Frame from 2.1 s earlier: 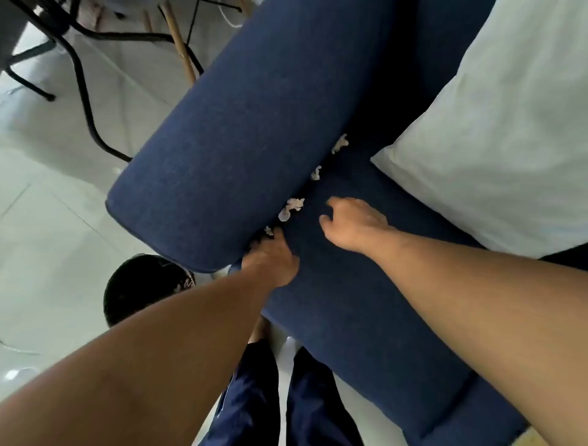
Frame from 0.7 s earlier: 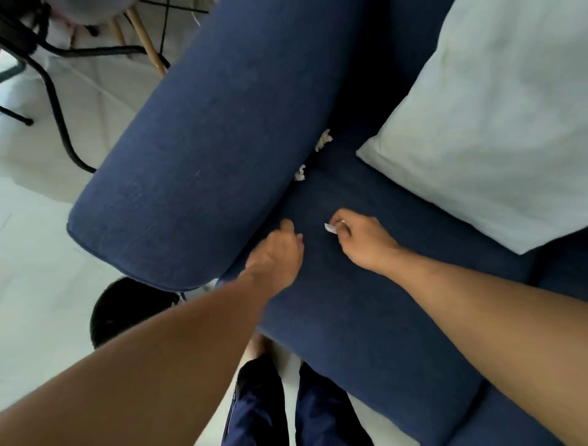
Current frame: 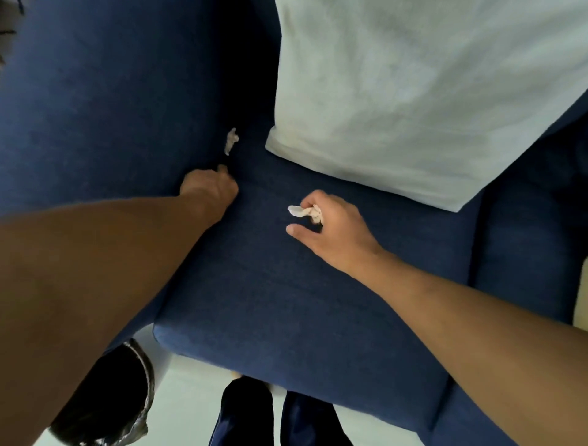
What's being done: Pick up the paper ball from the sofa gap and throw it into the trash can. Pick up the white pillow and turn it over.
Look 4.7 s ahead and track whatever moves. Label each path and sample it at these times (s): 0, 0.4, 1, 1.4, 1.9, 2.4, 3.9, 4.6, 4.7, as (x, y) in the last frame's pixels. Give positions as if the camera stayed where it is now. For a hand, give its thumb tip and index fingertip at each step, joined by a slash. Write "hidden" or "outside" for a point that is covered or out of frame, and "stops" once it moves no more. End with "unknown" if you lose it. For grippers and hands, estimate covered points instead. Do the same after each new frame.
small crumpled paper scrap: hidden hidden (207, 232) (203, 261) (143, 368) outside hidden hidden hidden
crumpled white paper ball: (308, 212) (246, 162) (240, 184) (236, 197) (200, 329) (76, 434) hidden hidden hidden
crumpled white paper ball: hidden hidden (220, 218) (209, 246) (164, 340) outside hidden hidden hidden
crumpled white paper ball: (231, 141) (231, 141) (234, 140) (226, 204) (195, 335) (79, 439) hidden hidden hidden
left hand: (206, 199)/(224, 174) (213, 208)/(212, 183) (211, 229)/(213, 222) (211, 256)/(208, 255) (154, 359)/(157, 357) outside outside (151, 403)/(159, 376) (172, 381)/(180, 356)
right hand: (290, 226)/(302, 213) (227, 179)/(240, 147) (237, 152)/(247, 141) (224, 204)/(232, 204) (190, 332)/(198, 327) (73, 437)/(88, 424) outside/(47, 414) (180, 358)/(184, 321) (220, 340)/(224, 302)

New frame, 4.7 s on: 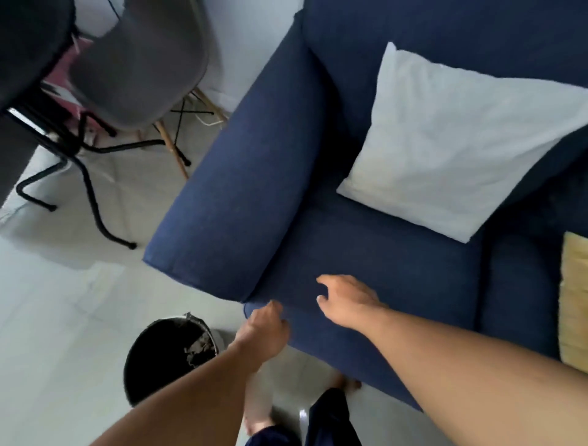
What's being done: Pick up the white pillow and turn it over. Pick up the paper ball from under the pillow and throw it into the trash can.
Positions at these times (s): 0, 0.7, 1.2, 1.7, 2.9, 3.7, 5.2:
white pillow: (455, 143) (455, 143) (455, 143) (439, 150) (393, 255) (381, 284) (381, 284)
crumpled white paper ball: hidden hidden hidden hidden (394, 161) (394, 161) (372, 168)
crumpled white paper ball: hidden hidden hidden hidden (421, 172) (421, 172) (399, 179)
left hand: (283, 320)/(280, 312) (410, 207)/(402, 196) (453, 110)/(457, 93) (438, 106)/(435, 78) (372, 281)/(397, 234) (391, 183)/(387, 176) (367, 172)/(368, 167)
right hand: (320, 291)/(318, 274) (472, 229)/(464, 225) (535, 130)/(535, 119) (498, 132)/(522, 98) (426, 313)/(453, 259) (446, 194)/(447, 206) (409, 181)/(410, 186)

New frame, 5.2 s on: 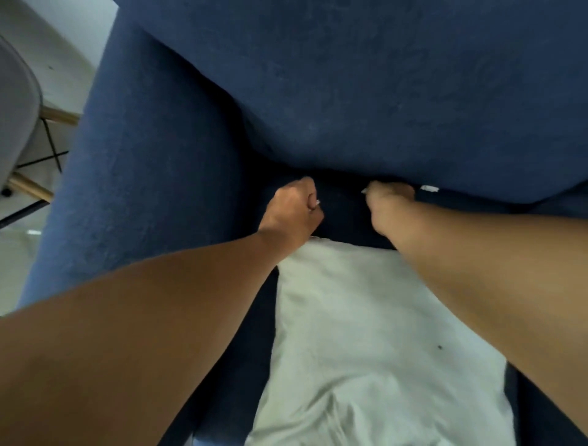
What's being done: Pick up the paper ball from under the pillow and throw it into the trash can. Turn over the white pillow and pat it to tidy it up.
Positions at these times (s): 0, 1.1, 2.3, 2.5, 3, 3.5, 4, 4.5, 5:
crumpled white paper ball: (316, 203) hidden (149, 419) outside outside hidden hidden hidden hidden
crumpled white paper ball: (366, 191) (533, 251) (191, 323) outside outside outside outside hidden hidden
left hand: (311, 209)/(308, 207) (428, 203)/(437, 196) (157, 428)/(164, 412) outside outside outside outside outside outside/(209, 441)
right hand: (381, 192)/(384, 195) (527, 254)/(518, 258) (187, 332)/(188, 332) outside outside outside outside outside (338, 436)/(320, 398)

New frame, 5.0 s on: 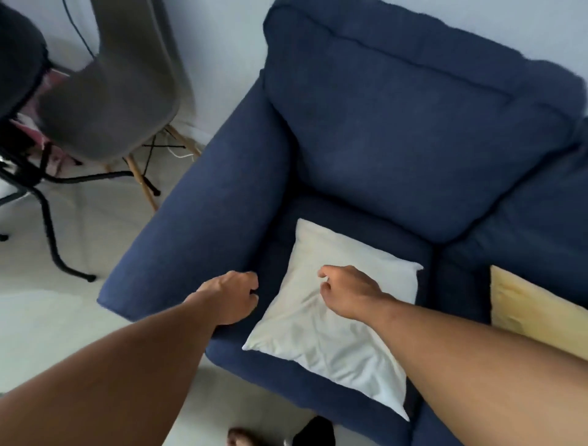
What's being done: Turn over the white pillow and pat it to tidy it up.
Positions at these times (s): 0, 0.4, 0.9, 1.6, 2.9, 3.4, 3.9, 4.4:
white pillow: (335, 313) (335, 313) (341, 308) (354, 288) (416, 169) (403, 174) (399, 175) (397, 180)
left hand: (255, 294)/(257, 288) (310, 277)/(306, 269) (303, 278)/(287, 278) (319, 240)/(295, 251) (376, 103)/(367, 106) (353, 99)/(352, 110) (352, 97)/(341, 92) (383, 183)/(399, 138)
right hand: (327, 281)/(318, 276) (409, 296)/(404, 293) (385, 322)/(401, 333) (406, 279)/(414, 292) (494, 156)/(500, 167) (493, 155)/(485, 169) (497, 154)/(495, 159) (408, 186)/(431, 156)

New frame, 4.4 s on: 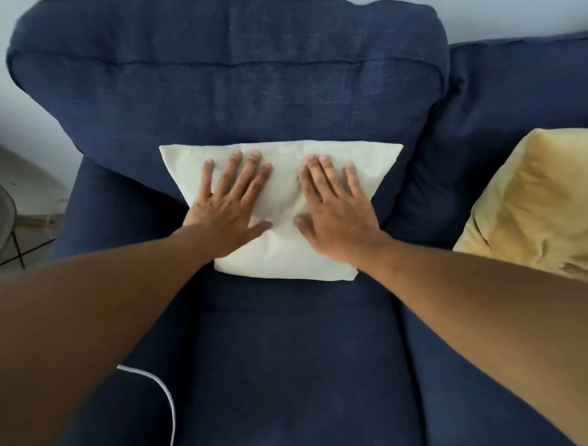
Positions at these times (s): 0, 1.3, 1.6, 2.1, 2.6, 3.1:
white pillow: (283, 210) (287, 212) (291, 210) (285, 216) stops
left hand: (269, 220)/(260, 163) (228, 159)/(220, 155) (227, 148)/(224, 152) (250, 170)/(242, 138) (222, 173)/(217, 149) (206, 144)/(210, 151)
right hand: (298, 213)/(308, 166) (376, 161)/(375, 181) (391, 144)/(388, 167) (315, 186)/(315, 148) (357, 184)/(372, 153) (360, 179)/(379, 154)

